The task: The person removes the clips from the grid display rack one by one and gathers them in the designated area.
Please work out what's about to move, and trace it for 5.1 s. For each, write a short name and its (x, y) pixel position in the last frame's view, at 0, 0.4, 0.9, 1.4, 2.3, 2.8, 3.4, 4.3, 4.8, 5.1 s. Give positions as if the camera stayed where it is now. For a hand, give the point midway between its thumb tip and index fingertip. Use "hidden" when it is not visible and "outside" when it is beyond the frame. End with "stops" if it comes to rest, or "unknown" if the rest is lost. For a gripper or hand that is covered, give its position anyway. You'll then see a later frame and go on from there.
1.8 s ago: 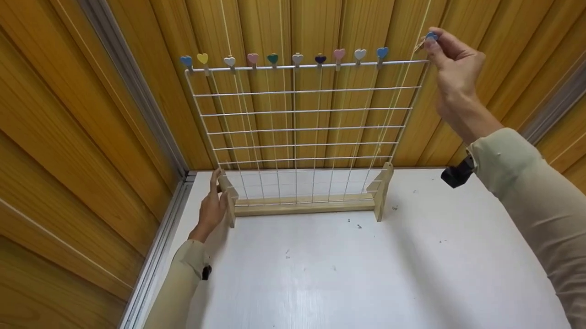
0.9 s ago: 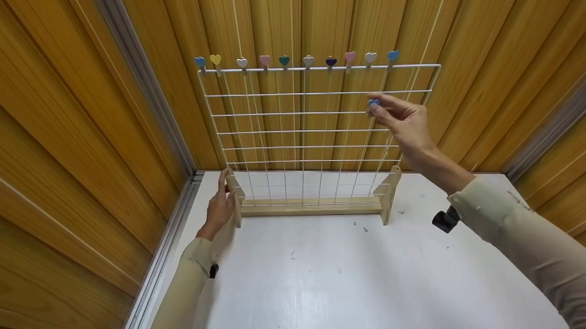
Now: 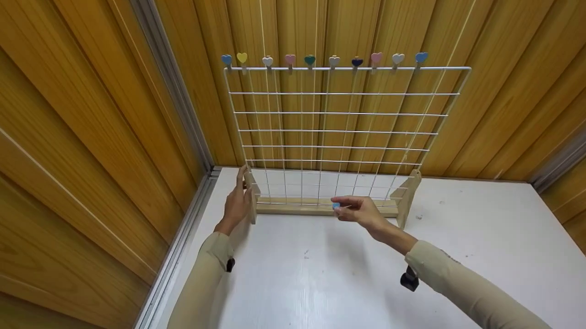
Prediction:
blue heart clip: (336, 207) (325, 226) (325, 238) (323, 246) stops
right hand: (340, 209) (328, 229) (329, 241) (326, 248) (327, 250) (338, 228) (401, 106) (421, 61) stops

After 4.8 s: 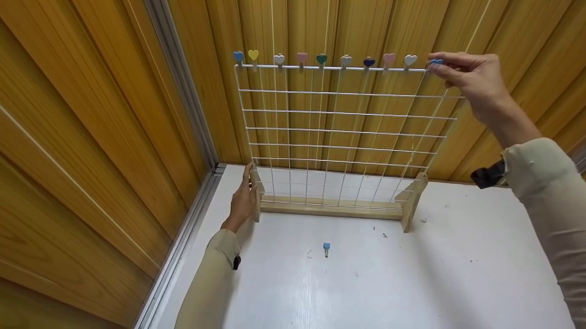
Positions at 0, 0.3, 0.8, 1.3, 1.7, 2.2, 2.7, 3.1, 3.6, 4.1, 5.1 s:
blue heart clip: (435, 63) (434, 62) (438, 59) (431, 76) (411, 106) (386, 143) (364, 190) (351, 211) (344, 232) (338, 243) (337, 246)
right hand: (437, 67) (436, 66) (440, 63) (435, 79) (413, 109) (389, 147) (368, 194) (355, 215) (347, 235) (342, 245) (362, 225)

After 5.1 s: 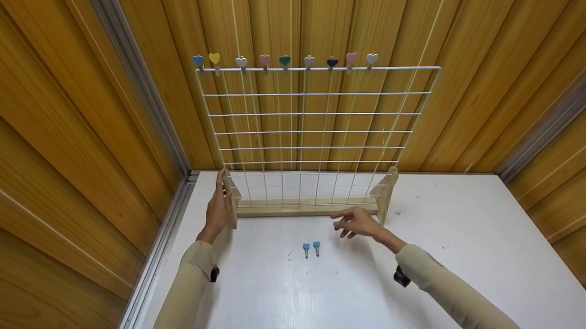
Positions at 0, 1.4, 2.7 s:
right hand: (340, 224) (368, 62) (373, 55)

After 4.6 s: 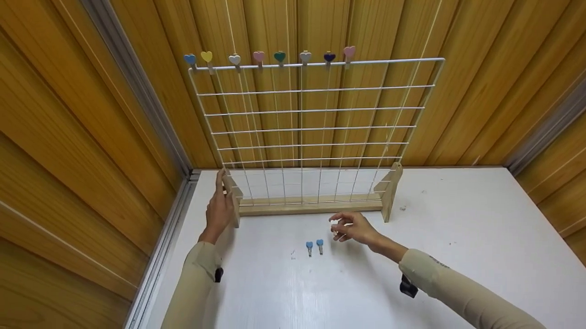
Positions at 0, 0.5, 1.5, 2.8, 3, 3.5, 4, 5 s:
white heart clip: (334, 224) (330, 244) stops
pink heart clip: (349, 53) (349, 53) (349, 53) (349, 53) (349, 53) (349, 54) (350, 54) (365, 93)
right hand: (336, 227) (334, 247) (339, 235) (366, 71) (363, 49) (350, 56) (350, 57) (365, 96)

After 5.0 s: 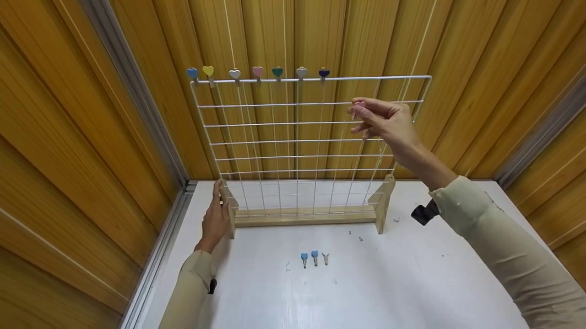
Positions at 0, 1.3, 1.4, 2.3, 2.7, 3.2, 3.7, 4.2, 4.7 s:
pink heart clip: (358, 107) (362, 197) (364, 200) (342, 244) (336, 251) (336, 256) stops
right hand: (358, 110) (365, 197) (366, 202) (343, 246) (339, 253) (339, 255) (350, 220) (353, 173) (343, 140)

